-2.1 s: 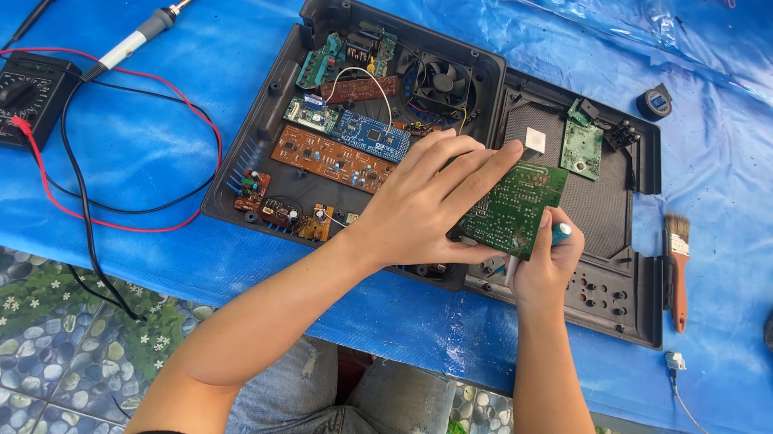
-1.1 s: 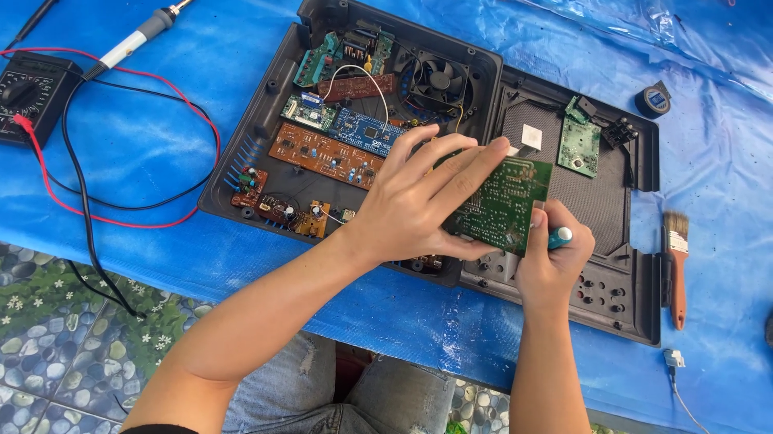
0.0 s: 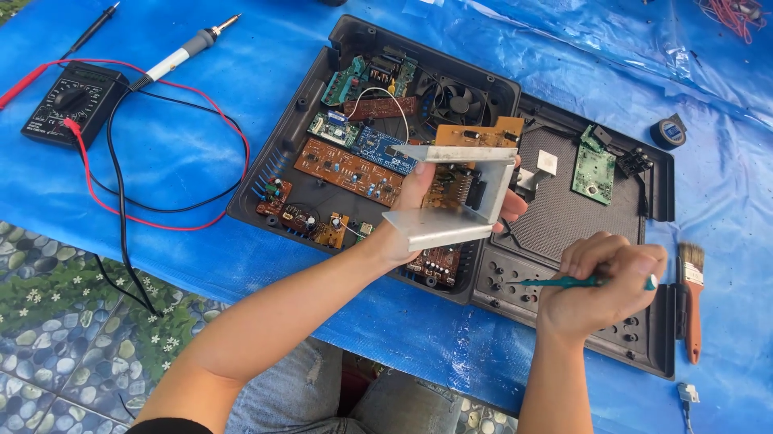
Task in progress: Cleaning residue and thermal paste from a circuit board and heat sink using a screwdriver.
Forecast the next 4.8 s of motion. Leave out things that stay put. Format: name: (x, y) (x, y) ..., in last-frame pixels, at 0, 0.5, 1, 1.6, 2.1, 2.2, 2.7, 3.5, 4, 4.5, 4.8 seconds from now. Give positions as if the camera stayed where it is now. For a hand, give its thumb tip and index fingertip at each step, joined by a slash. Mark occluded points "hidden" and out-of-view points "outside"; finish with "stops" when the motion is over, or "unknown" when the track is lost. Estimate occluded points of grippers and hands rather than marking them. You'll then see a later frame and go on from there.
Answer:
circuit board with aluminium heat sink: (463, 183) (468, 183) (476, 187) (476, 177) (456, 167) (464, 170) (467, 169) (470, 175) (479, 183) stops
teal screwdriver: (577, 282) (589, 245) (550, 235) (543, 224) (538, 208) (531, 211) (555, 215) (550, 229) (544, 227) (553, 220) (552, 219)
left hand: (427, 165)/(512, 161) (445, 184)/(475, 160) (462, 179)/(477, 139) (459, 174)/(474, 147) (442, 171)/(460, 149) (458, 164)/(475, 146) (450, 164)/(465, 164) (445, 163)/(475, 153) (466, 173)/(478, 146) (472, 174)/(478, 142) (473, 172)/(478, 143)
right hand: (658, 262)/(623, 266) (674, 284)/(635, 250) (597, 277)/(589, 243) (569, 244)/(584, 233) (545, 230)/(575, 219) (541, 234)/(566, 221) (573, 233)/(593, 230) (573, 244)/(585, 245) (566, 242)/(583, 241) (579, 238)/(589, 231) (587, 241)/(596, 225)

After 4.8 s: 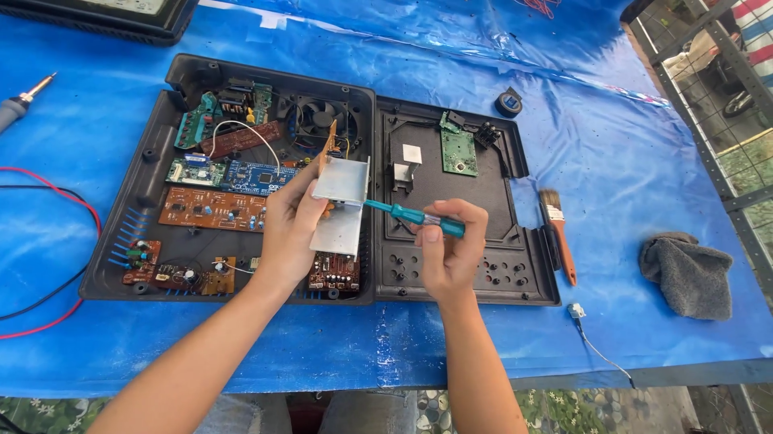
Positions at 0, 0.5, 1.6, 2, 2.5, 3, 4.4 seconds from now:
circuit board with aluminium heat sink: (338, 193) (340, 189) (343, 185) (342, 183) (344, 185) (342, 182) (299, 222)
teal screwdriver: (402, 212) (406, 210) (404, 207) (402, 207) (403, 209) (401, 204) (370, 238)
left hand: (322, 188)/(327, 158) (326, 185)/(332, 155) (329, 182)/(333, 157) (326, 179)/(332, 156) (330, 179)/(333, 155) (327, 179)/(330, 153) (288, 228)/(276, 154)
right hand: (433, 223)/(437, 207) (442, 221)/(441, 204) (440, 213)/(433, 207) (430, 214)/(434, 205) (434, 216)/(434, 203) (425, 211)/(433, 201) (402, 235)/(399, 220)

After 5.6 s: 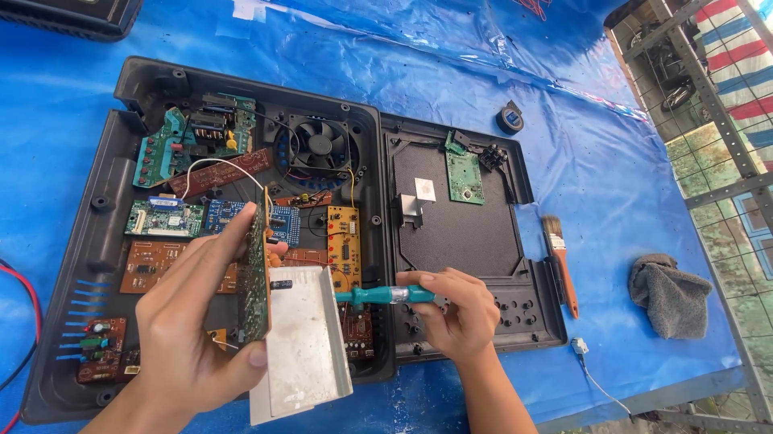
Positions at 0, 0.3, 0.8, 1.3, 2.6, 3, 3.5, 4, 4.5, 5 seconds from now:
circuit board with aluminium heat sink: (290, 317) (286, 309) (283, 290) (284, 292) (288, 241) (350, 255) (352, 267) (348, 263) (350, 263) (340, 262)
teal screwdriver: (370, 295) (369, 291) (373, 308) (376, 329) (366, 252) (404, 245) (409, 259) (408, 264) (410, 264) (402, 268)
left hand: (275, 332)/(247, 211) (274, 326)/(247, 207) (266, 303)/(242, 205) (272, 317)/(264, 216) (277, 249)/(274, 178) (343, 263)/(317, 177) (346, 280)/(309, 182) (337, 269)/(312, 185) (339, 270)/(316, 184) (323, 261)/(305, 180)
right hand: (407, 297)/(424, 281) (411, 295)/(431, 288) (414, 309)/(430, 296) (424, 332)/(434, 312) (415, 267)/(435, 252) (446, 256)/(468, 243) (446, 269)/(471, 251) (445, 277)/(465, 258) (447, 277)/(472, 261) (438, 284)/(464, 265)

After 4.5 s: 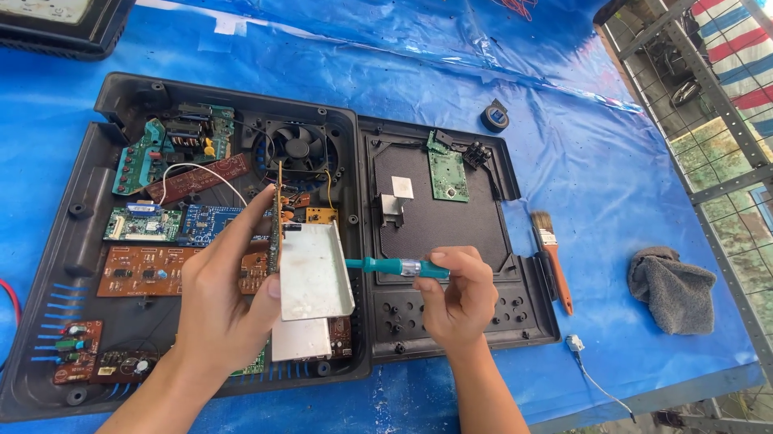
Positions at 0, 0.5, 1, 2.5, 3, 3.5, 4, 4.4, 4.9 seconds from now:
circuit board with aluminium heat sink: (303, 265) (293, 265) (255, 241) (255, 253) (258, 254) stops
teal screwdriver: (379, 265) (371, 270) (348, 255) (354, 267) (356, 267) (367, 269) (363, 267) (374, 269) (366, 270)
left hand: (286, 271)/(272, 194) (272, 264)/(261, 190) (236, 245)/(248, 183) (226, 257)/(253, 198) (230, 258)/(255, 198) (230, 256)/(258, 201) (238, 257)/(265, 202) (233, 256)/(260, 203) (233, 257)/(270, 210)
right hand: (416, 277)/(439, 260) (407, 284)/(432, 264) (394, 270)/(411, 257) (394, 288)/(421, 271) (395, 292)/(423, 269) (414, 280)/(438, 274) (406, 284)/(430, 269) (420, 291)/(444, 272) (412, 293)/(437, 274)

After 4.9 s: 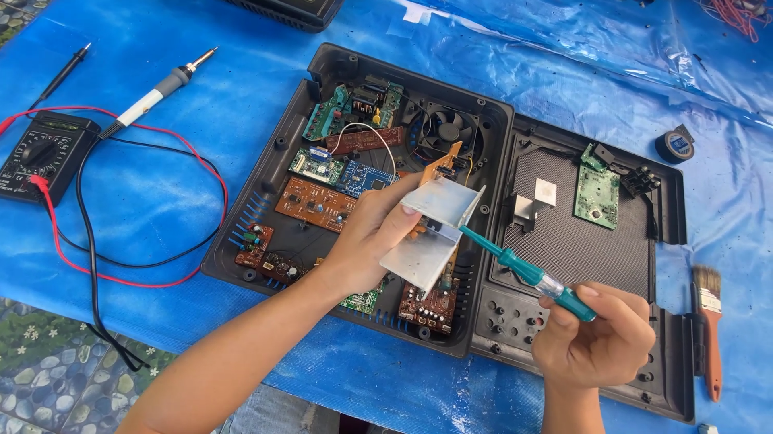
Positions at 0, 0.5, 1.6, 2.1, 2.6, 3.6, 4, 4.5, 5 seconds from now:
right hand: (563, 302)/(599, 294) (555, 304)/(596, 296) (576, 304)/(616, 298) (577, 307)/(617, 301) (568, 306)/(606, 300) (564, 316)/(605, 310) (564, 313)/(603, 307) (537, 291)/(562, 286) (547, 284)/(560, 285)

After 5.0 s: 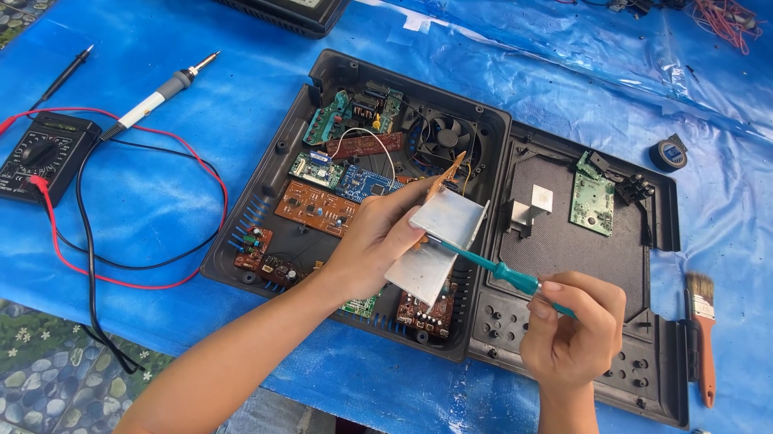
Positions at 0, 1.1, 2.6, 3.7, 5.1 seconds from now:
right hand: (543, 287)/(555, 287) (545, 290)/(559, 287) (541, 293)/(561, 286) (545, 297)/(569, 295) (562, 296)/(567, 286)

